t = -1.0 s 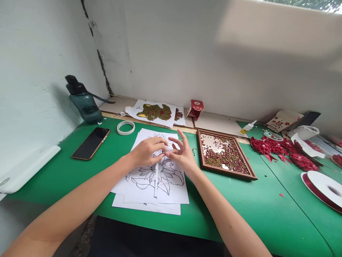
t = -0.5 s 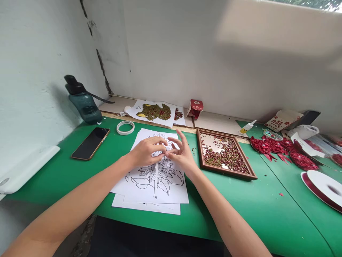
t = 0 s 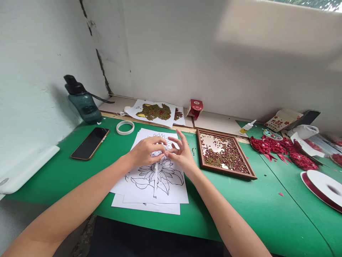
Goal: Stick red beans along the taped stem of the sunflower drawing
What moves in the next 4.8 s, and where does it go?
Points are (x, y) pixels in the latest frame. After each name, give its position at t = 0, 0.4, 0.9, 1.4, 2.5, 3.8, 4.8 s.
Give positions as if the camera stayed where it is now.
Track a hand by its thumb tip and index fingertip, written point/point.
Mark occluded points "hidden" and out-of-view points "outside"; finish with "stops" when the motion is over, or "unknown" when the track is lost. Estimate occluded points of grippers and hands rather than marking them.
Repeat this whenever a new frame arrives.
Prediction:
right hand: (165, 154)/(176, 129) (165, 153)/(176, 129) (164, 153)/(176, 130) (164, 153)/(176, 129) (164, 154)/(175, 130) (163, 155)/(166, 138) (167, 155)/(167, 135)

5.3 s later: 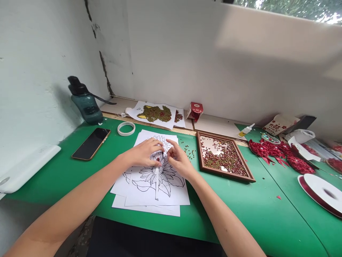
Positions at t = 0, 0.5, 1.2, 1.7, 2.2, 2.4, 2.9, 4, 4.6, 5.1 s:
left hand: (162, 166)/(165, 154) (161, 164)/(166, 152) (163, 161)/(165, 153) (164, 161)/(165, 153) (162, 162)/(165, 153) (163, 165)/(165, 153) (162, 173)/(166, 153) (158, 171)/(166, 151) stops
right hand: (170, 159)/(165, 141) (166, 162)/(162, 143) (166, 162)/(160, 144) (165, 161)/(159, 144) (167, 162)/(159, 144) (167, 163)/(159, 144) (167, 163)/(159, 145) (163, 165)/(154, 150) (163, 164)/(154, 150) (165, 159)/(159, 147)

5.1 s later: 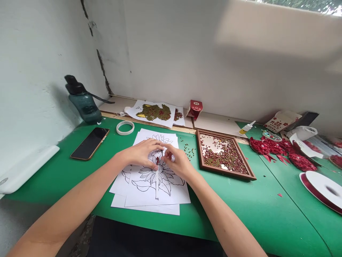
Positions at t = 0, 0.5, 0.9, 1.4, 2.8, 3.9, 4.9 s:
left hand: (158, 170)/(165, 150) (161, 164)/(166, 150) (161, 163)/(166, 150) (162, 160)/(167, 152) (150, 157)/(155, 157) (157, 155)/(159, 157) (154, 163)/(154, 164)
right hand: (164, 157)/(159, 146) (205, 143)/(206, 134) (213, 149)/(211, 143) (209, 147)/(208, 147) (211, 147)/(210, 149) (164, 149)/(160, 151) (165, 154)/(161, 156)

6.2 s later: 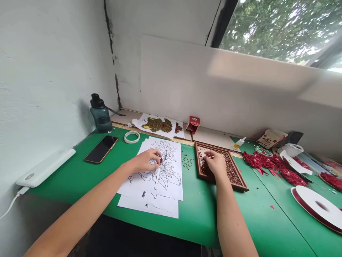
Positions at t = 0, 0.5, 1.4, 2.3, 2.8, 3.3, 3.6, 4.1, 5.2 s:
right hand: (206, 157)/(204, 155) (201, 153)/(198, 153) (164, 164)/(160, 164) (162, 165)/(160, 166) (162, 165)/(159, 166) (162, 165)/(161, 166) (162, 165)/(162, 167) (194, 149)/(191, 146) (204, 157)/(199, 150)

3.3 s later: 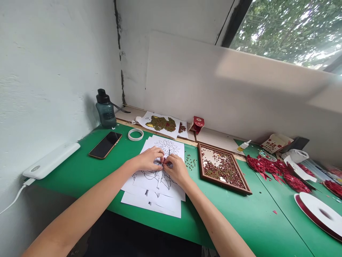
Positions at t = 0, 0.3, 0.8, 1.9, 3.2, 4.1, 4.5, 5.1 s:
left hand: (162, 168)/(162, 165) (162, 169)/(162, 165) (162, 169)/(164, 167) (162, 168)/(165, 163) (164, 165)/(165, 162) (166, 164)/(165, 162) (164, 161)/(165, 162) (163, 161)/(163, 162)
right hand: (165, 164)/(165, 165) (165, 164)/(165, 166) (199, 150)/(196, 146) (208, 158)/(203, 151) (172, 163)/(167, 159) (167, 162)/(167, 160) stops

